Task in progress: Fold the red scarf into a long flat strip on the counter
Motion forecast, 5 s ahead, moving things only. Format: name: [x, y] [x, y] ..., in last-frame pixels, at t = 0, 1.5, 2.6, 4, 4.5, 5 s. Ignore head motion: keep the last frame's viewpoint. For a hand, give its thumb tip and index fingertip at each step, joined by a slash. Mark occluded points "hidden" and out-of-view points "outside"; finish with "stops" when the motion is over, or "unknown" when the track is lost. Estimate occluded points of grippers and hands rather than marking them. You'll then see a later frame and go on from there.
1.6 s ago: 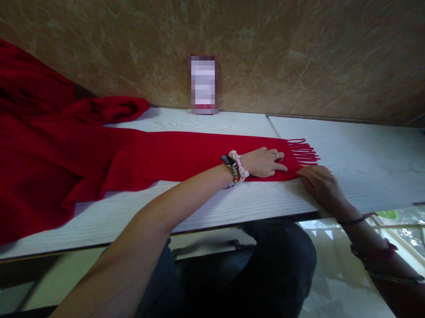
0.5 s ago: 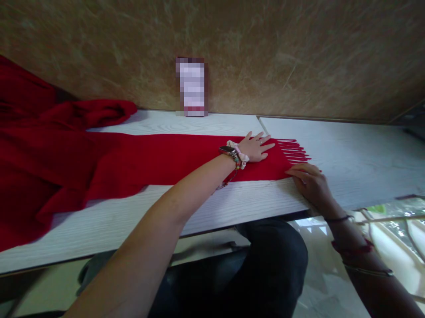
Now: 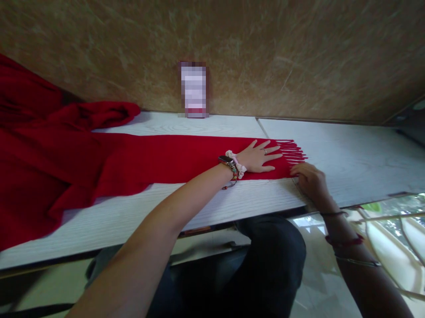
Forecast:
left hand: [274, 171]/[281, 158] [261, 179]/[261, 157] [260, 174]/[260, 175] [257, 176]/[261, 177] [256, 177]/[257, 176] [250, 170]/[259, 170]
right hand: [301, 174]/[291, 177] [278, 169]/[271, 164] [287, 175]/[281, 178] [290, 173]/[280, 173] [286, 180]/[279, 179] [283, 170]/[275, 169]

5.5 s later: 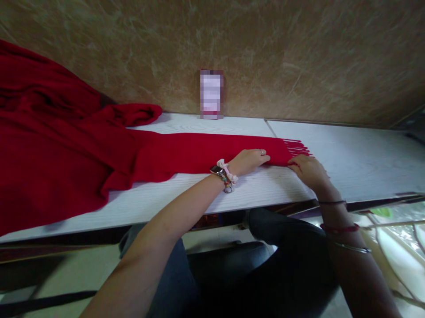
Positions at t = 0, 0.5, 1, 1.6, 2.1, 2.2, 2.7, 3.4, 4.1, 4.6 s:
left hand: [260, 161]/[265, 163] [263, 163]/[265, 164] [261, 168]/[269, 170] [274, 170]/[278, 174] [282, 167]/[289, 172] [281, 167]/[290, 172] [282, 166]/[291, 172] [277, 161]/[281, 158] [273, 142]/[277, 137] [276, 141]/[278, 135]
right hand: [291, 163]/[286, 166] [294, 165]/[289, 168] [298, 168]/[290, 170] [297, 170]/[289, 173] stops

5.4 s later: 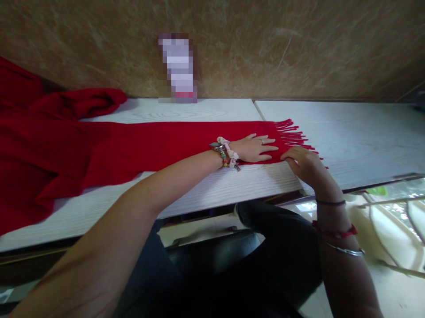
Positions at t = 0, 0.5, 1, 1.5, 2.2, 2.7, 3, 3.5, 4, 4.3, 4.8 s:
left hand: [271, 157]/[277, 148] [270, 160]/[275, 145] [265, 163]/[265, 144] [258, 155]/[260, 144] [252, 150]/[250, 136] unknown
right hand: [289, 159]/[280, 162] [280, 155]/[274, 156] [286, 151]/[279, 144] [284, 151]/[278, 141] [277, 143]/[274, 131] [282, 145]/[280, 136] [270, 146]/[270, 130] [269, 147]/[270, 132] [282, 149]/[282, 136] [257, 154]/[252, 141] [267, 148]/[264, 134]

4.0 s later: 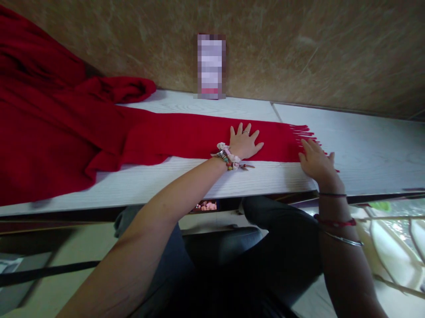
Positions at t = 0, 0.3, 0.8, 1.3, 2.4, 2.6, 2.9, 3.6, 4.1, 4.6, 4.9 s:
right hand: [298, 151]/[298, 138] [274, 153]/[269, 141] [284, 148]/[281, 135] [289, 148]/[287, 136] [258, 158]/[250, 148] [246, 150]/[239, 136] [219, 160]/[209, 148] [242, 159]/[235, 147] [234, 158]/[223, 152] [246, 159]/[228, 153] [232, 162]/[222, 155]

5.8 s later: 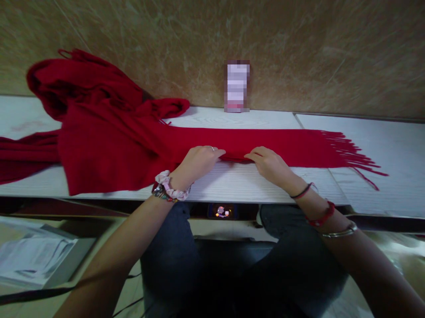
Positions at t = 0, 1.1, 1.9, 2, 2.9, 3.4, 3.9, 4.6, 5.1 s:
left hand: [217, 156]/[223, 153] [221, 161]/[225, 157] [229, 173]/[233, 163] [227, 166]/[229, 160] [233, 152]/[237, 142] [224, 144]/[222, 135] [219, 144]/[219, 134] stops
right hand: [254, 158]/[244, 158] [243, 161]/[244, 163] [244, 164]/[238, 168] [244, 165]/[239, 169] [245, 165]/[239, 170] [246, 152]/[241, 152] [250, 147]/[245, 139] [246, 136]/[242, 126] [265, 135]/[262, 128]

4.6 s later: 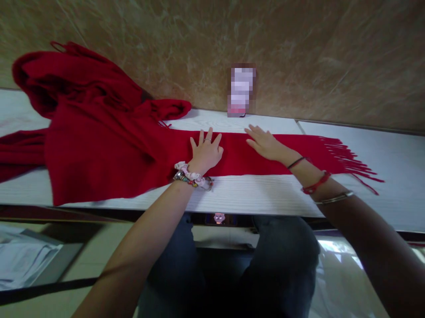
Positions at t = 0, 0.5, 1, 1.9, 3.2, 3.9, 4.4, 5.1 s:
right hand: [249, 142]/[245, 131] [268, 142]/[265, 134] [295, 136]/[287, 131] [322, 156]/[318, 147] unknown

